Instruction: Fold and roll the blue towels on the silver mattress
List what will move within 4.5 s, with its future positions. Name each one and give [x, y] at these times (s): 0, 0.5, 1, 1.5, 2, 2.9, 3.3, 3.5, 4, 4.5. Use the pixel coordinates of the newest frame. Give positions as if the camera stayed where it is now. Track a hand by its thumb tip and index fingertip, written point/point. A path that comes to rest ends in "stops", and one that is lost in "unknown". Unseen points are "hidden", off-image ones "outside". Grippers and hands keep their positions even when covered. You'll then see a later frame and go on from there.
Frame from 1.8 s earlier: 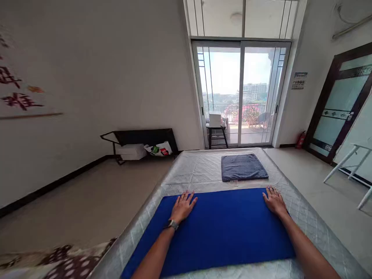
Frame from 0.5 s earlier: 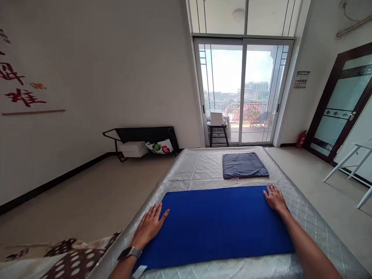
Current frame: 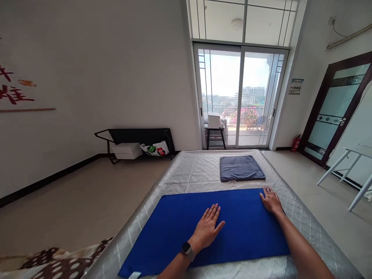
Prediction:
left hand: [220, 220]/[219, 205] [152, 241]/[163, 231] [154, 241]/[163, 230] [153, 243]/[162, 233] [153, 244]/[162, 233] unknown
right hand: [260, 193]/[263, 186] [261, 192]/[263, 186] [215, 225]/[220, 208] [266, 226]/[268, 216] [244, 205]/[249, 195] [270, 187]/[268, 186] [270, 187]/[268, 188] [270, 188]/[267, 188] [269, 188]/[268, 189] [268, 185]/[268, 186]

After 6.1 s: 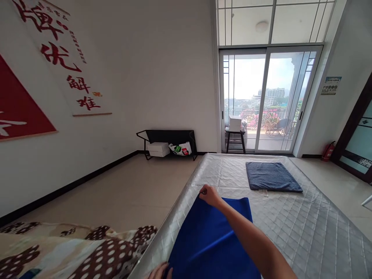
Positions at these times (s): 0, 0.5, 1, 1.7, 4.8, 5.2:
royal blue towel: [216, 239] [225, 249] [241, 238] [262, 241] [256, 240] [256, 240]
right hand: [200, 195]/[199, 194] [242, 204]/[238, 203] [297, 194]/[290, 194] [328, 201]/[321, 200] [277, 251]/[278, 234] [280, 255]/[278, 236]

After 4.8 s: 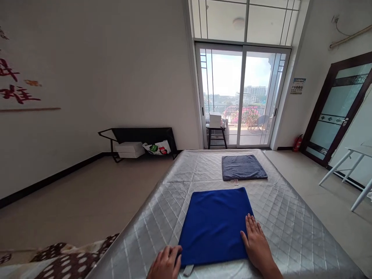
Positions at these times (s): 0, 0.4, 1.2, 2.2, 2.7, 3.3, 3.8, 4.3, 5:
right hand: [240, 229]/[244, 216] [243, 232]/[244, 217] [240, 214]/[242, 202] [237, 204]/[241, 194] [237, 201]/[240, 192] [236, 195]/[239, 188] stops

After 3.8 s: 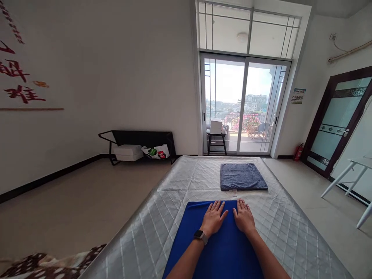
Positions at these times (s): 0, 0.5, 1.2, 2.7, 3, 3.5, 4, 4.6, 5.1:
left hand: [225, 211]/[225, 201] [197, 208]/[192, 200] [221, 213]/[221, 206] [203, 205]/[200, 197] [231, 213]/[230, 201] [203, 212]/[200, 202] [204, 212]/[199, 201] [203, 210]/[198, 201] [234, 221]/[236, 211]

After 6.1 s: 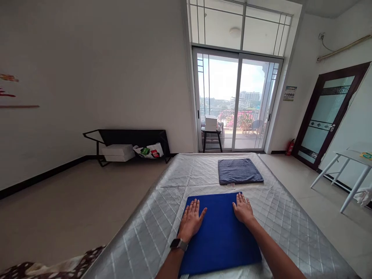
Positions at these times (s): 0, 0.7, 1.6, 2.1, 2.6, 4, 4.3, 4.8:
left hand: [202, 212]/[201, 203] [199, 214]/[200, 205] [227, 208]/[227, 200] [194, 206]/[194, 198] [198, 205]/[197, 197] [193, 207]/[194, 199] [195, 204]/[194, 196] [225, 206]/[223, 197]

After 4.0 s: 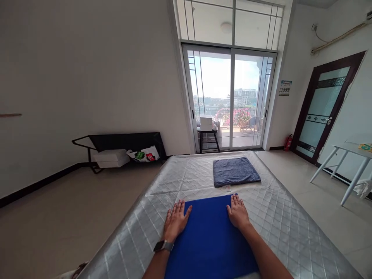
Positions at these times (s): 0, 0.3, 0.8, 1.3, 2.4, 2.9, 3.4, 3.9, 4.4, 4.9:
left hand: [187, 213]/[188, 204] [189, 210]/[188, 201] [221, 210]/[219, 200] [189, 217]/[192, 208] [193, 215]/[190, 205] stops

